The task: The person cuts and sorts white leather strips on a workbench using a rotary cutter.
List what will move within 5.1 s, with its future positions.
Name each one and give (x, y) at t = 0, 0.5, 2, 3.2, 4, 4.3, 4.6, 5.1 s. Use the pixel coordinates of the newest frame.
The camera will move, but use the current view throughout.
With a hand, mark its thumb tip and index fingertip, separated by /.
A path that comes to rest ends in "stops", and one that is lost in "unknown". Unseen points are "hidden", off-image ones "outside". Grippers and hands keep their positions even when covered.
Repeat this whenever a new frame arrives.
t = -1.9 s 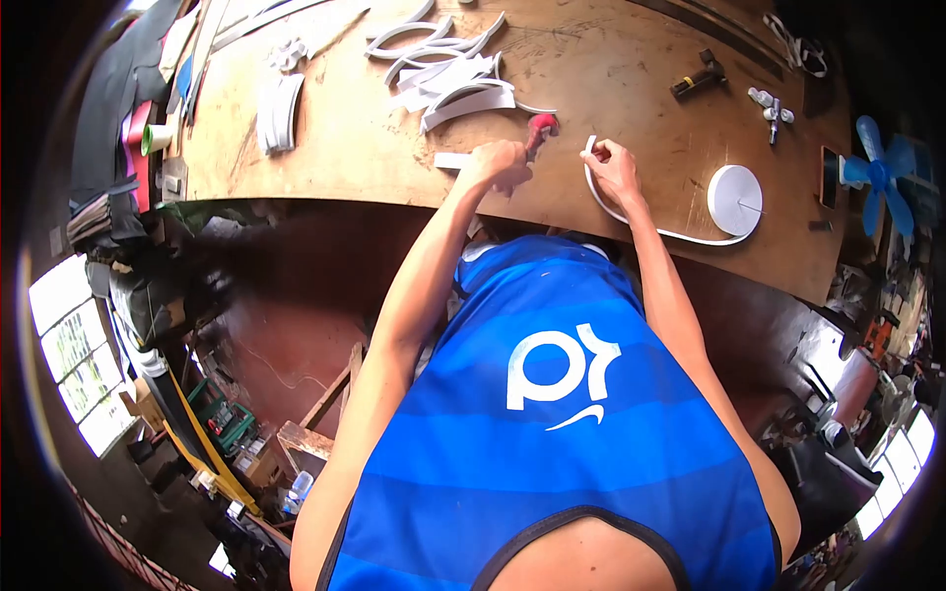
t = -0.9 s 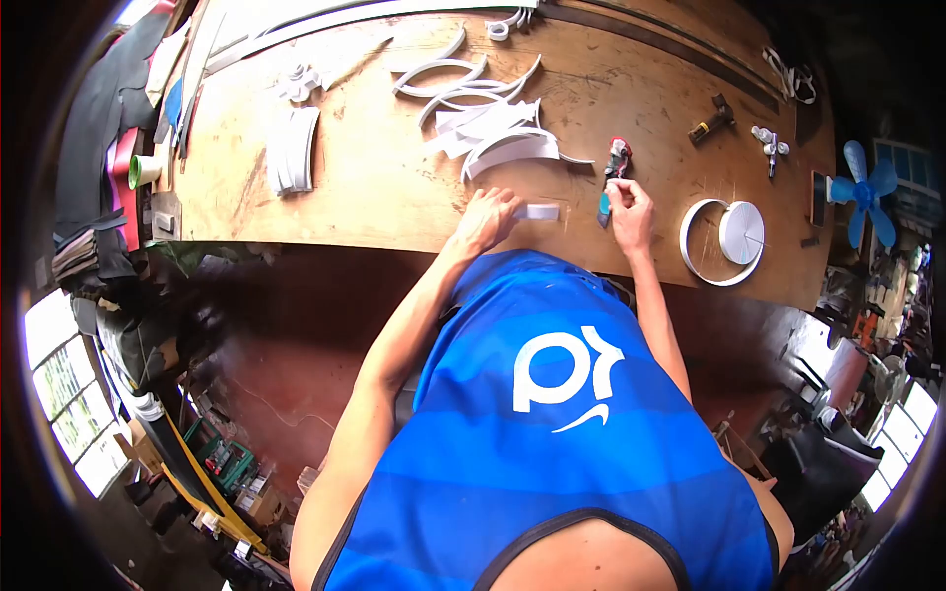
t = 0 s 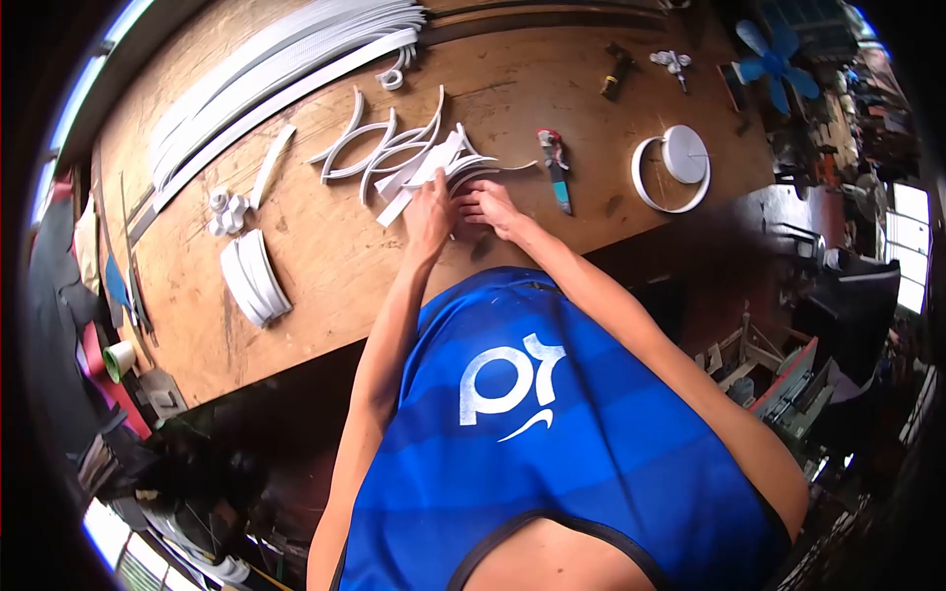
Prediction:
bundle of short white strips: (467, 170) (475, 176) (498, 191) (500, 158) (478, 183) (477, 187) (479, 197) (493, 221)
left hand: (454, 199)/(439, 172) (468, 213)/(457, 185) (434, 215)/(432, 203) (447, 177)/(446, 170) (464, 207)/(453, 194) (465, 204)/(456, 200) (464, 213)/(458, 208) (446, 216)/(444, 215)
right hand: (470, 193)/(462, 187) (462, 186)/(457, 194) (488, 187)/(478, 183) (475, 170)/(481, 167) (470, 183)/(457, 184) (470, 194)/(464, 189) (471, 199)/(465, 194) (483, 214)/(475, 215)

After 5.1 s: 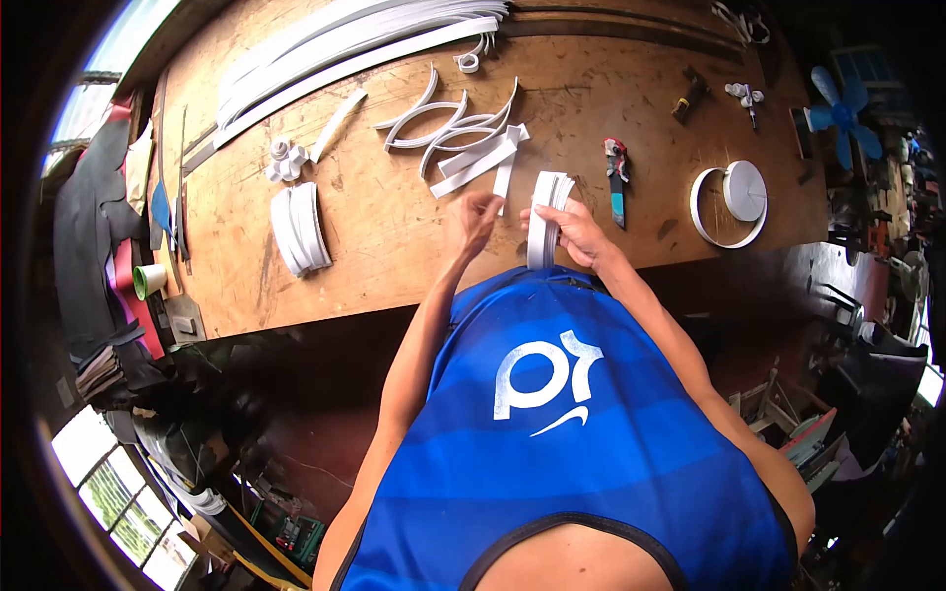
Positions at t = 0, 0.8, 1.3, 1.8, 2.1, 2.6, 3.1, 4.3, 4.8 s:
bundle of short white strips: (545, 217) (563, 197) (562, 192) (566, 197) (568, 196) (565, 198) (543, 187) (525, 207) (528, 214)
left hand: (501, 204)/(499, 203) (482, 174)/(476, 167) (489, 175)/(479, 168) (509, 176)/(504, 166) (482, 159)/(483, 139) (480, 155)/(476, 146) (544, 197)/(524, 186) (531, 222)/(529, 230) (537, 228)/(537, 230)
right hand: (537, 208)/(529, 208) (549, 186)/(551, 183) (547, 180)/(547, 174) (552, 185)/(552, 179) (554, 186)/(554, 181) (551, 185)/(550, 180) (535, 166)/(529, 169) (538, 153)/(534, 136) (556, 164)/(541, 146)

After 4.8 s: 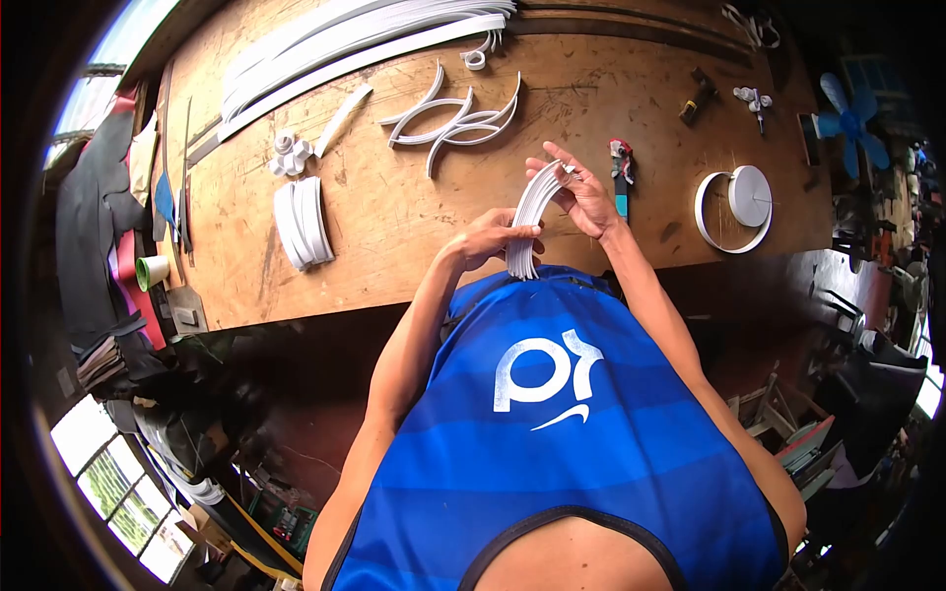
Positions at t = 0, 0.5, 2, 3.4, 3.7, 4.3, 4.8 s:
bundle of short white strips: (531, 214) (536, 217) (566, 203) (568, 202) (569, 212) (536, 201) (534, 193)
curved white strip: (497, 118) (497, 118) (497, 118) (493, 147) (478, 135) (507, 153) hidden
curved white strip: (491, 133) (491, 133) (498, 162) hidden hidden hidden hidden
left hand: (539, 229)/(539, 231) (543, 234)/(541, 236) (486, 177)/(476, 167) (483, 171)/(476, 154) (460, 158)/(432, 134) (490, 182)/(477, 179) (521, 210)/(505, 195)
right hand: (560, 165)/(546, 146) (573, 157)/(549, 152) (560, 177)/(557, 185) (561, 178)/(558, 185) (561, 187)/(558, 194) (534, 162)/(528, 177) (536, 160)/(524, 170)

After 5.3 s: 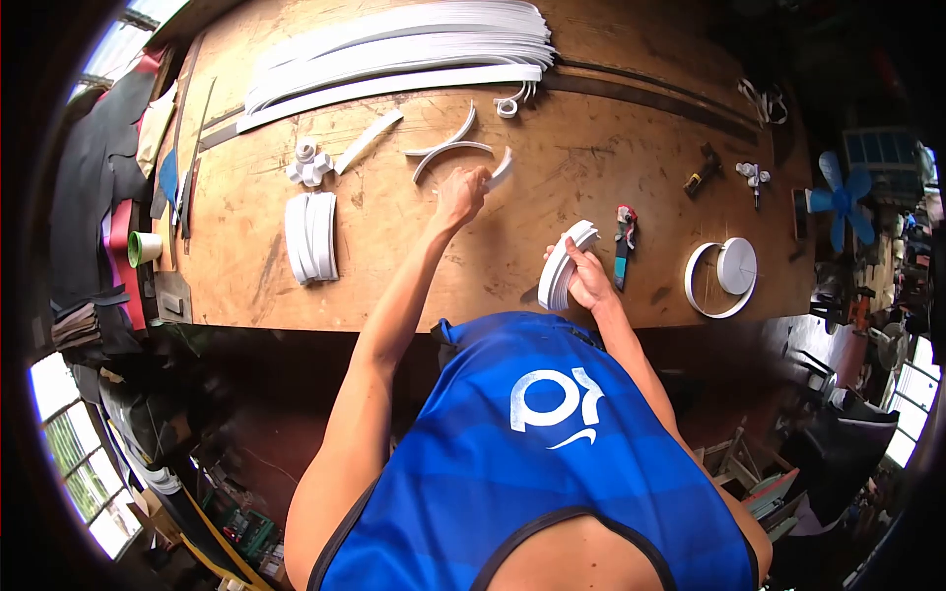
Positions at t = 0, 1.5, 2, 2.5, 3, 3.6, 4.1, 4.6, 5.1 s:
bundle of short white strips: (563, 264) (539, 245) (538, 238) (554, 243) (545, 246) (529, 229) (533, 230) (529, 240) (484, 219)
curved white strip: (451, 140) (451, 140) (451, 140) (460, 130) (415, 131) hidden hidden hidden hidden
curved white strip: (449, 148) (492, 175) hidden hidden hidden hidden hidden hidden hidden
left hand: (481, 186)/(482, 177) (472, 204)/(464, 201) (524, 269)/(509, 251) (453, 148)/(449, 137) (409, 145)/(411, 139) (508, 234)/(509, 220) (517, 240)/(516, 227) (531, 258)/(534, 240) (482, 240)/(481, 205)
right hand: (571, 238)/(559, 242) (544, 218)/(534, 224) (541, 215)/(529, 215) (561, 221)/(551, 219) (550, 222)/(539, 224) (529, 205)/(524, 202) (534, 219)/(524, 210) (542, 222)/(512, 208) (509, 238)/(513, 200)

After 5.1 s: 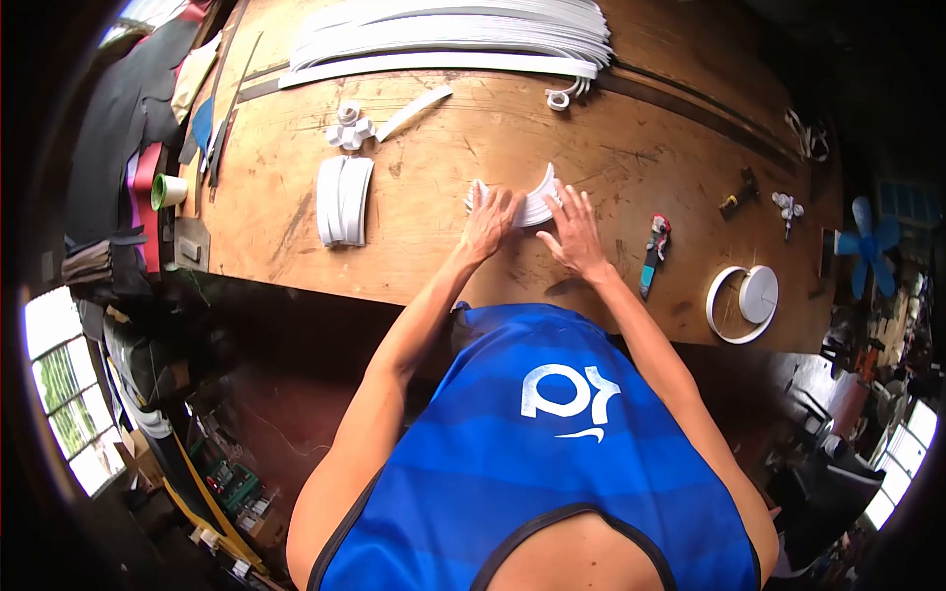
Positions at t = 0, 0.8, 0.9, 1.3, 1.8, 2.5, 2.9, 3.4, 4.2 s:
bundle of short white strips: (522, 207) (509, 209) (509, 208) (517, 205) (520, 201) (526, 202) (526, 201) (539, 208) (572, 209)
left hand: (516, 227)/(520, 193) (496, 228)/(480, 186) (495, 227)/(479, 186) (492, 228)/(481, 190) (494, 224)/(481, 185) (495, 222)/(492, 187) (504, 220)/(492, 180) (512, 228)/(510, 196) (546, 214)/(540, 198)
right hand: (545, 229)/(554, 192) (528, 230)/(518, 190) (527, 232)/(518, 189) (539, 221)/(533, 175) (543, 218)/(550, 169) (553, 213)/(552, 174) (551, 217)/(551, 173) (561, 223)/(556, 181) (602, 181)/(566, 189)

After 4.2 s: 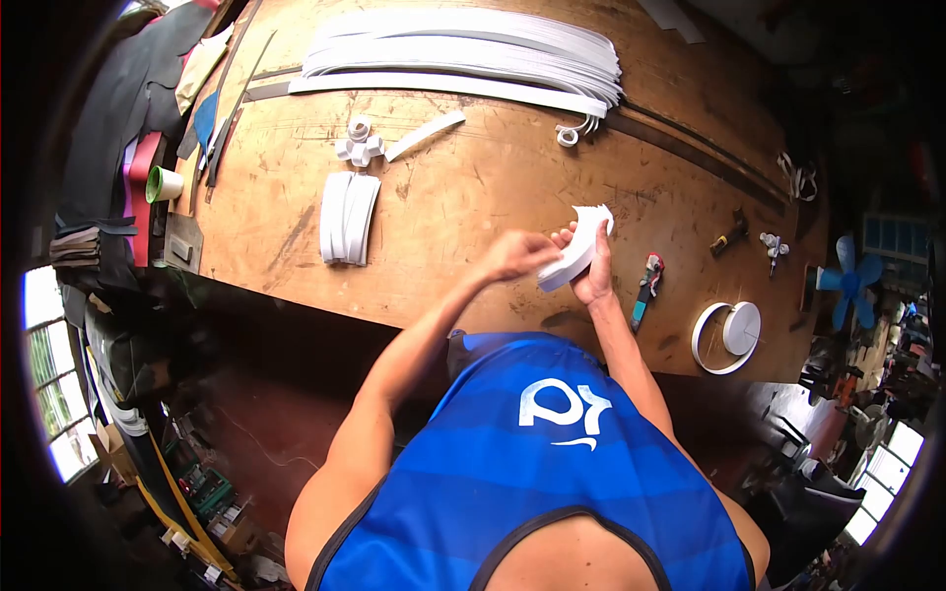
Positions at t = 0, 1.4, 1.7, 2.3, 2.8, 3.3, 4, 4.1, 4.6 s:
bundle of short white strips: (578, 247) (573, 260) (570, 264) (573, 277) stops
small bunch of white strips: hidden hidden hidden hidden hidden hidden (560, 274) (551, 270) (503, 213)
left hand: (552, 250)/(546, 233) (566, 263)/(563, 249) (560, 264)/(559, 249) (556, 278)/(550, 267) (552, 277)/(546, 266) (561, 281)/(554, 266) (559, 285)/(549, 271) (552, 283)/(544, 272) (500, 212)/(498, 203)
right hand: (608, 222)/(572, 227) (607, 238)/(564, 240) (591, 244)/(566, 246) (572, 270)/(573, 253) (568, 270)/(565, 262) stops

